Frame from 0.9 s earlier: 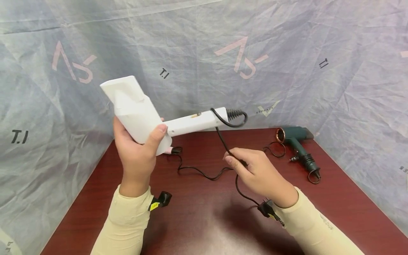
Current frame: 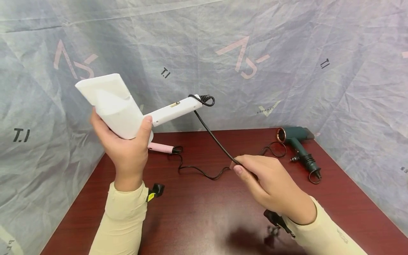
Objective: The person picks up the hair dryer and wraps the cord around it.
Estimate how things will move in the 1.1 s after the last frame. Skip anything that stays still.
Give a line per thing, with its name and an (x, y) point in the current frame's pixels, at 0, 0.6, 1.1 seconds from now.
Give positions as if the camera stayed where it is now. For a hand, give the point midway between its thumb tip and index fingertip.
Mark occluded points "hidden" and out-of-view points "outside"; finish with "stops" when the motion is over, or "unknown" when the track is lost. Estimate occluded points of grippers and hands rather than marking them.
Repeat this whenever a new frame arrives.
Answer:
white hair dryer with black cord: (129, 117) (168, 127) hidden
left hand: (128, 108) (168, 119) unknown
right hand: (235, 170) (259, 158) unknown

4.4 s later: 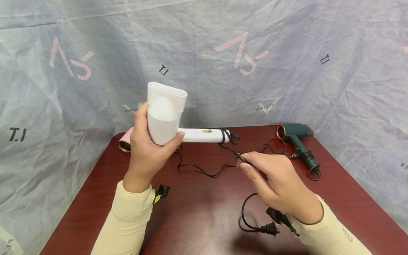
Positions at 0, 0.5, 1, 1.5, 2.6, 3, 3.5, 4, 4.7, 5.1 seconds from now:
white hair dryer with black cord: (168, 125) (183, 136) (185, 141) (180, 142) (164, 128) (154, 123) (149, 121) (144, 119) (172, 127) (179, 132)
left hand: (169, 118) (185, 130) (190, 137) (185, 139) (166, 121) (157, 116) (151, 112) (145, 111) (173, 120) (180, 127)
right hand: (242, 167) (249, 159) (254, 149) (247, 150) (228, 161) (225, 166) (222, 172) (224, 174) (239, 163) (244, 158)

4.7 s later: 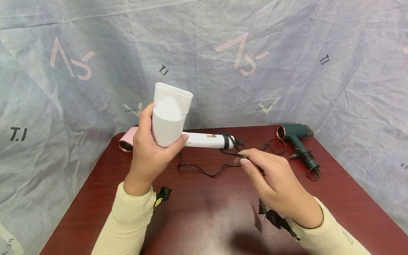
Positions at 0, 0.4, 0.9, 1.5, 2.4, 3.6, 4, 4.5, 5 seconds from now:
white hair dryer with black cord: (173, 126) (180, 132) (183, 138) (176, 138) (170, 131) (142, 118) (156, 122) (178, 131) (184, 142)
left hand: (174, 120) (181, 127) (187, 133) (178, 132) (171, 122) (144, 110) (157, 114) (179, 125) (187, 135)
right hand: (240, 163) (244, 157) (247, 151) (243, 154) (228, 159) (223, 186) (233, 183) (247, 168) (250, 159)

